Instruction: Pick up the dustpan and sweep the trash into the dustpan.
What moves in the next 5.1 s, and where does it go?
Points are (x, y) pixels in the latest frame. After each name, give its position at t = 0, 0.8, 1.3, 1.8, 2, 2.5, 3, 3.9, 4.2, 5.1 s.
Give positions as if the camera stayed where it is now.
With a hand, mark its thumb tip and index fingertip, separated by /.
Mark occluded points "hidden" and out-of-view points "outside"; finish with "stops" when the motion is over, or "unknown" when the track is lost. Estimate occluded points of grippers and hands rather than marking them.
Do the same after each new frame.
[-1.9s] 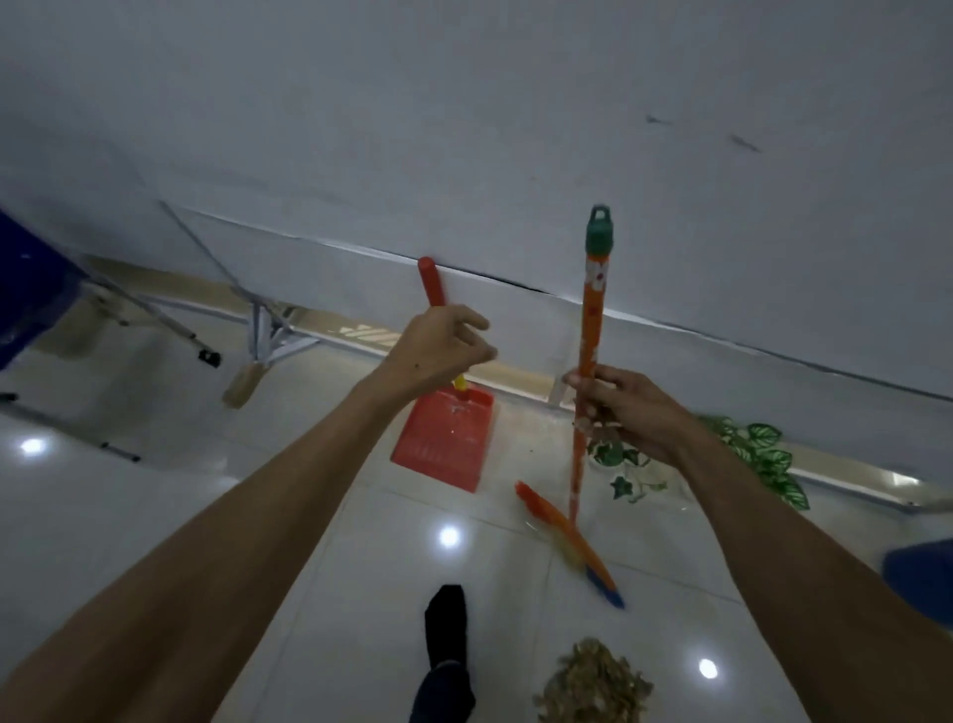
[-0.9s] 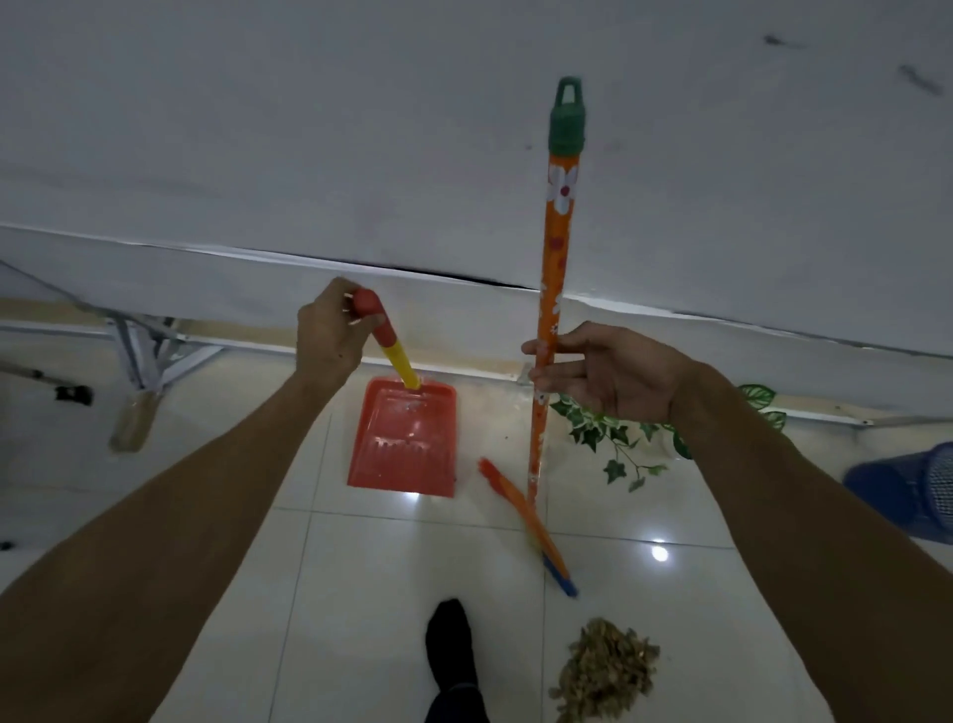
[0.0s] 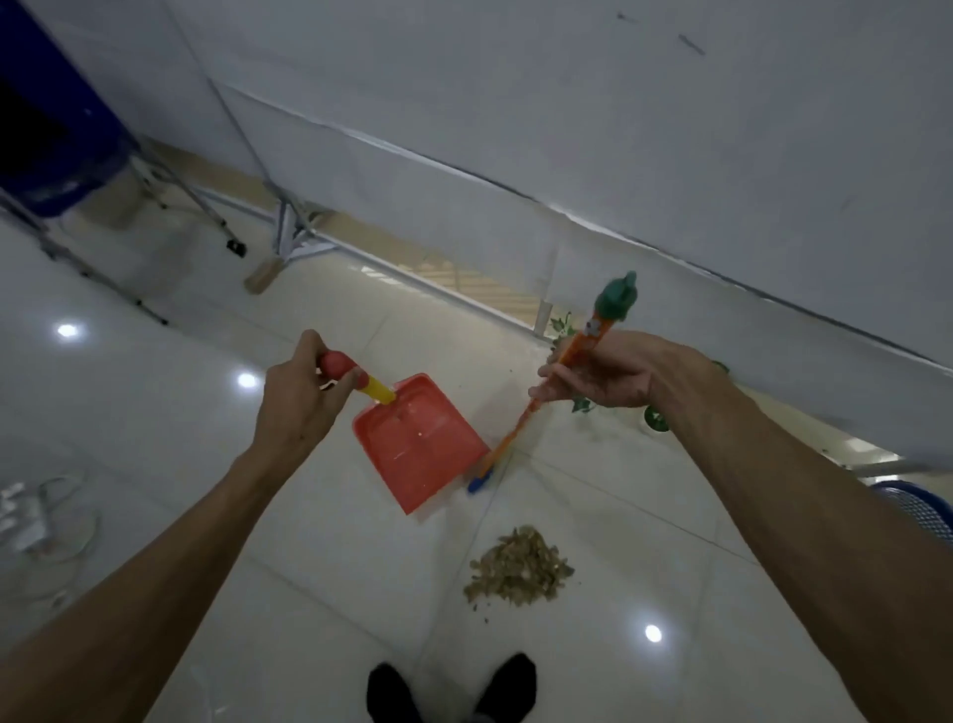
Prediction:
red long-handled dustpan: (417, 438) outside (427, 721) (404, 704) (398, 713) outside (305, 718) (367, 704) (378, 714) outside
orange broom with green cap: (551, 380) (575, 608) (677, 591) (636, 600) (582, 616) (547, 681) (549, 712) outside outside outside
pile of dry leaf scraps: (518, 568) (518, 568) (518, 568) (518, 568) (518, 568) (518, 568) (518, 568) (518, 568) (505, 582) (492, 589)
left hand: (360, 372)/(330, 372) (324, 667)/(280, 687) (347, 671)/(310, 694) (317, 672)/(296, 668) (301, 668)/(280, 675) (264, 719)/(246, 693) (263, 702)/(249, 688) (310, 696)/(286, 697) outside/(291, 718) (306, 719)/(298, 699)
right hand: (551, 367)/(548, 368) (598, 638)/(617, 636) (712, 605)/(724, 590) (667, 614)/(685, 640) (619, 644)/(627, 658) outside outside outside outside outside

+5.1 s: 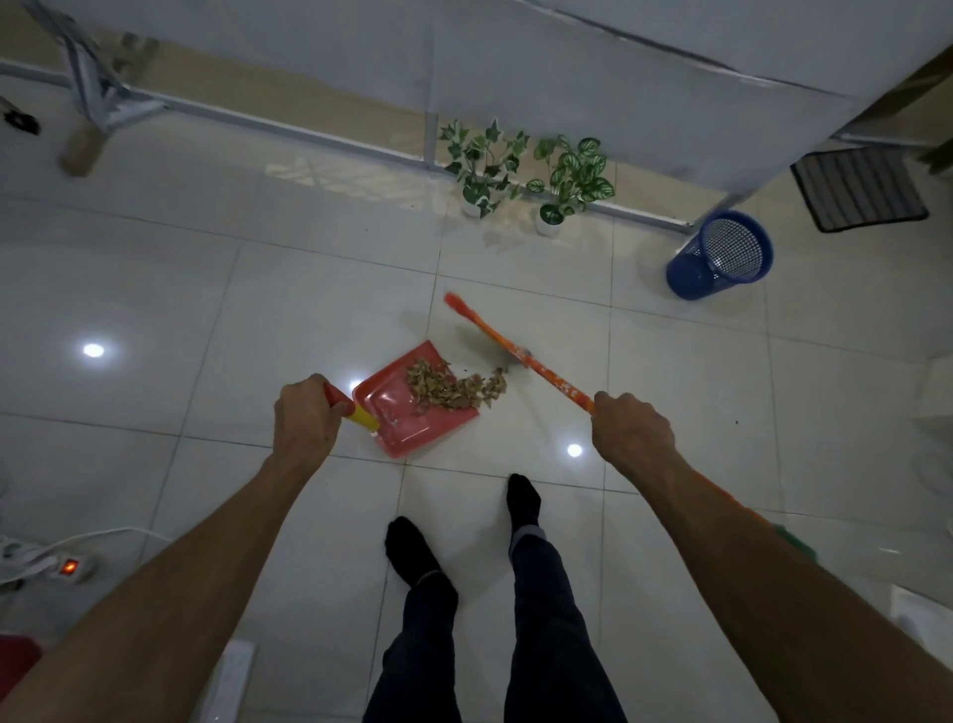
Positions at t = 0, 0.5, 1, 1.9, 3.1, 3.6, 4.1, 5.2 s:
red long-handled dustpan: (401, 408) (399, 410) (403, 414) (401, 424) (549, 394) (745, 385) (900, 329) outside
orange broom with green cap: (575, 395) (540, 434) (554, 385) (582, 421) (717, 406) (926, 385) outside outside
pile of dry leaf scraps: (450, 388) (437, 385) (437, 389) (429, 390) (501, 365) (588, 348) (679, 312) (726, 246)
left hand: (345, 404)/(332, 397) (347, 402)/(332, 394) (357, 407)/(341, 405) (343, 412)/(335, 408) (481, 352)/(482, 351) (690, 333)/(679, 331) (878, 231)/(844, 235) outside
right hand: (602, 415)/(605, 413) (562, 451)/(567, 454) (576, 403)/(579, 397) (611, 430)/(614, 444) (741, 426)/(740, 426) (952, 400)/(945, 399) outside outside

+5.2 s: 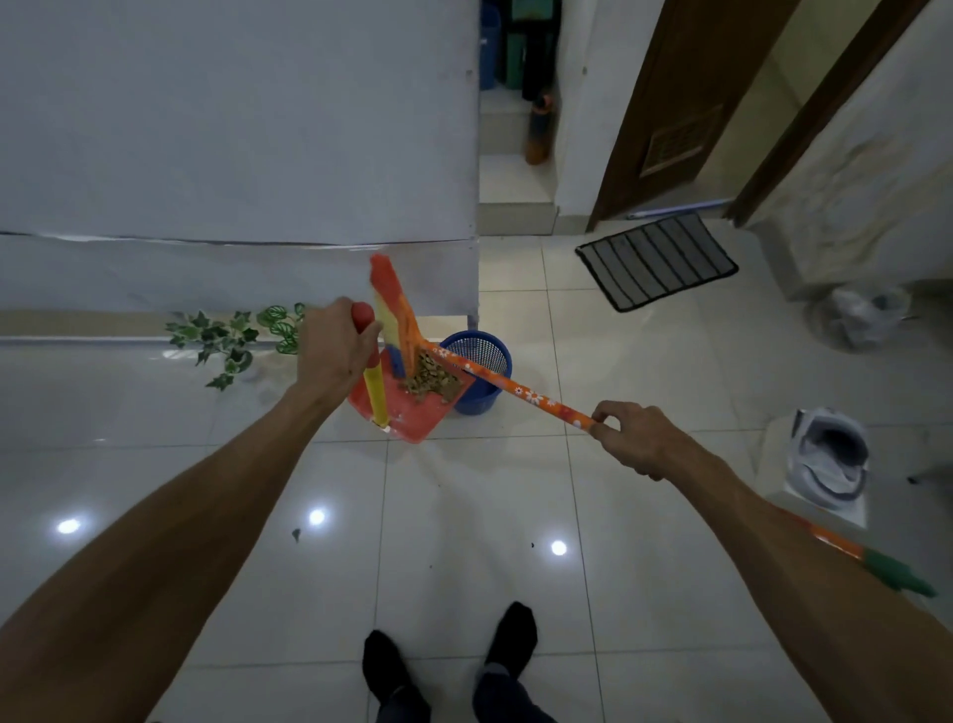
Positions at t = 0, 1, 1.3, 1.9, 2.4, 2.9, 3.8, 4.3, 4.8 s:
red long-handled dustpan: (405, 404) (422, 409) (430, 404) (440, 393) (445, 389) (449, 380) (453, 382) (462, 373) (458, 382)
orange broom with green cap: (575, 417) (610, 401) (627, 397) (640, 407) (650, 400) (662, 398) (622, 398) (673, 385) (621, 386)
pile of dry leaf scraps: (430, 377) (456, 395) (465, 388) (479, 389) (485, 384) (484, 397) (501, 383) stops
left hand: (380, 321)/(359, 322) (424, 309)/(400, 316) (438, 308)/(414, 314) (447, 307)/(427, 313) (455, 305)/(438, 305) (452, 304)/(438, 311) (463, 313)/(451, 320) (461, 315)/(448, 327) (459, 316)/(446, 315)
right hand: (583, 419)/(594, 427) (629, 406)/(636, 410) (647, 405)/(656, 410) (656, 411)/(668, 420) (660, 401)/(673, 413) (683, 399)/(693, 408) (637, 402)/(645, 411) (689, 390)/(697, 397) (643, 394)/(649, 397)

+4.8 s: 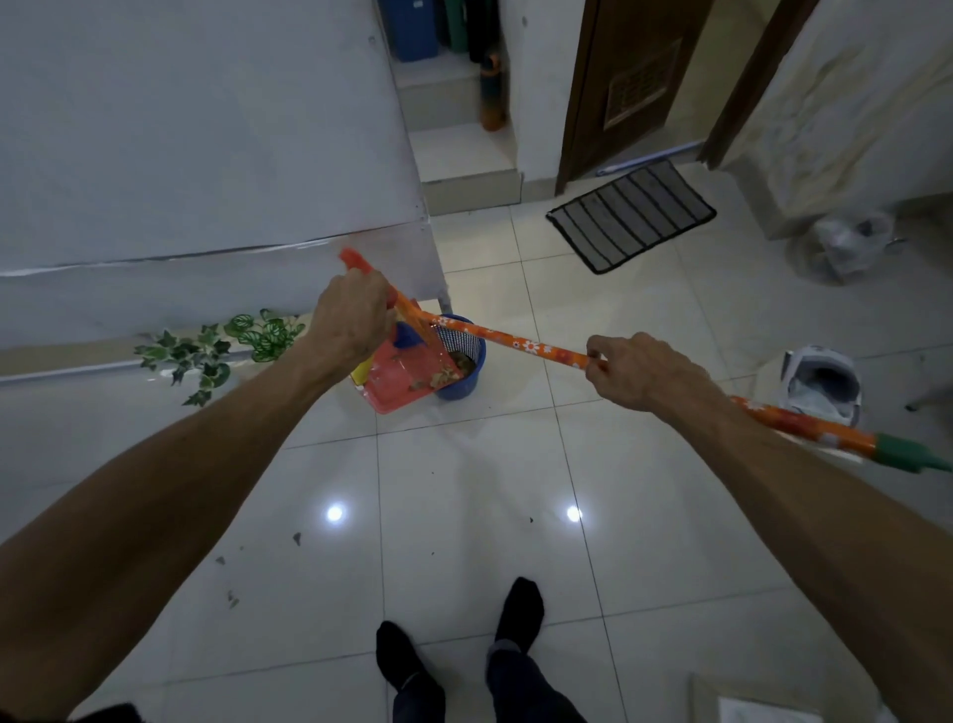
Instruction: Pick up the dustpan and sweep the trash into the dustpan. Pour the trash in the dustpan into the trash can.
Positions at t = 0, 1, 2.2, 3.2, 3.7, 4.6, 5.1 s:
red long-handled dustpan: (396, 376) (404, 376) (398, 381) (382, 372) (367, 377) (291, 545) (291, 545)
orange broom with green cap: (569, 358) (592, 364) (594, 363) (580, 354) (593, 360) (406, 433) (402, 489)
left hand: (387, 307)/(374, 307) (402, 317)/(391, 314) (386, 316)/(377, 314) (362, 316)/(352, 317) (337, 318)/(323, 321) (213, 534)/(203, 551) (244, 596)/(224, 606)
right hand: (591, 364)/(599, 366) (611, 369)/(620, 371) (617, 366)/(623, 367) (605, 356)/(611, 358) (617, 361)/(624, 363) (418, 434)/(439, 412) (413, 492)/(437, 478)

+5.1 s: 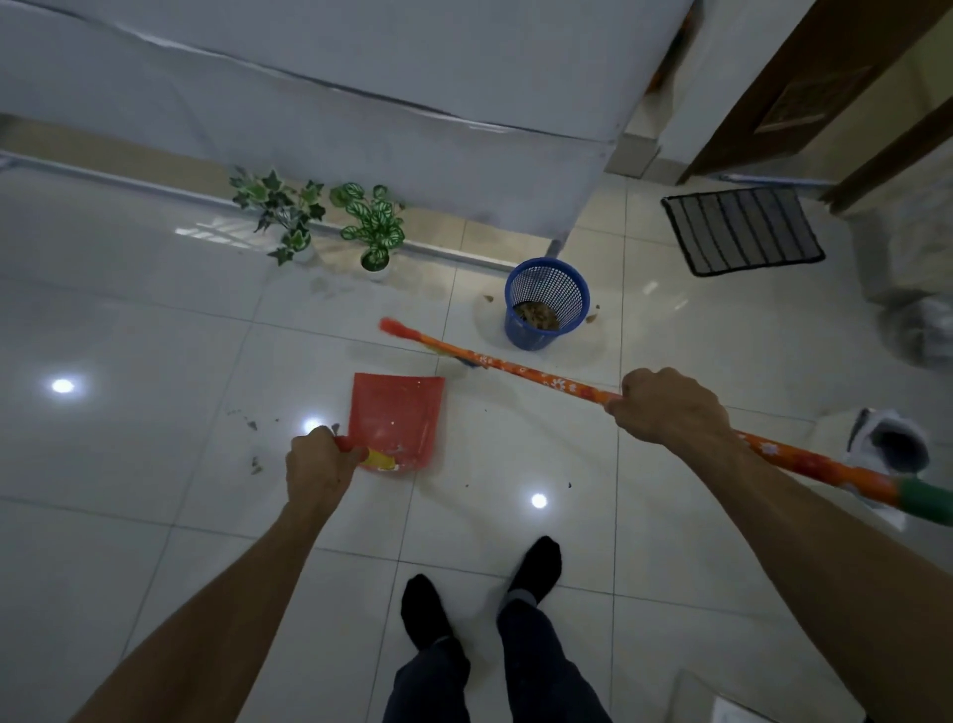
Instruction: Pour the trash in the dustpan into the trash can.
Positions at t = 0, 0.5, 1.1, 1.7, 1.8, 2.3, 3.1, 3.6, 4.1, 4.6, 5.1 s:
orange broom with green cap: (593, 395) (548, 377) (514, 326) (531, 319) (520, 328) (498, 324) (635, 333) (693, 327) (668, 363) (686, 371) (677, 384)
left hand: (368, 453)/(342, 456) (526, 350)/(521, 379) (506, 312)/(512, 317) (564, 336)/(567, 304) (554, 337)/(554, 310) (500, 257)/(505, 221) (712, 223)/(671, 296) (726, 336)/(707, 351) (693, 375)/(689, 387) (703, 390)/(711, 398) (704, 385)/(708, 406)
right hand: (613, 400)/(635, 396) (566, 400)/(563, 385) (510, 317)/(502, 325) (496, 320)/(496, 321) (489, 335)/(493, 332) (490, 305)/(481, 316) (624, 355)/(626, 352) (675, 321)/(673, 321) (648, 354)/(654, 357) (669, 347)/(676, 357) (657, 373)/(661, 378)

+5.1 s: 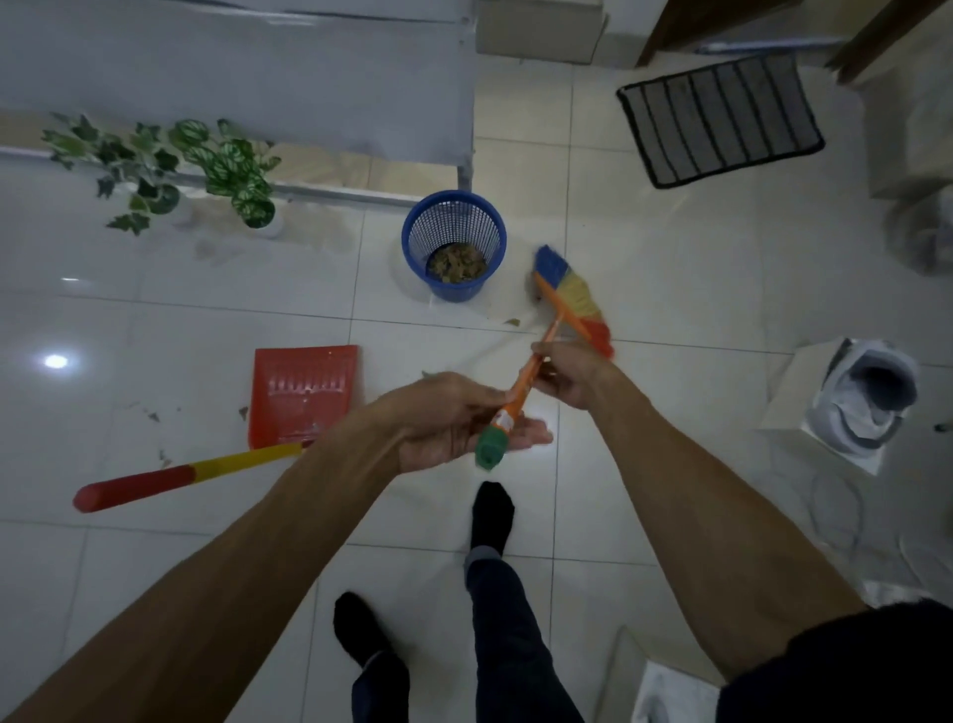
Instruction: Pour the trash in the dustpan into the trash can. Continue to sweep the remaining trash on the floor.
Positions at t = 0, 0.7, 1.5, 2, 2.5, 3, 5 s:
red long-handled dustpan: (302, 398) (302, 398) (302, 398) (258, 411) (240, 398) (218, 393) outside
orange broom with green cap: (526, 379) (253, 609) (308, 485) (291, 403) (268, 392) (253, 401) outside
left hand: (517, 401)/(531, 425) outside (118, 548)/(137, 553) (82, 500)/(67, 485) (107, 476)/(120, 468) (55, 372)/(32, 377) outside
right hand: (530, 352)/(532, 359) (322, 525)/(318, 528) (291, 477)/(304, 457) (294, 408)/(280, 402) (272, 396)/(263, 385) (252, 398)/(240, 393) outside

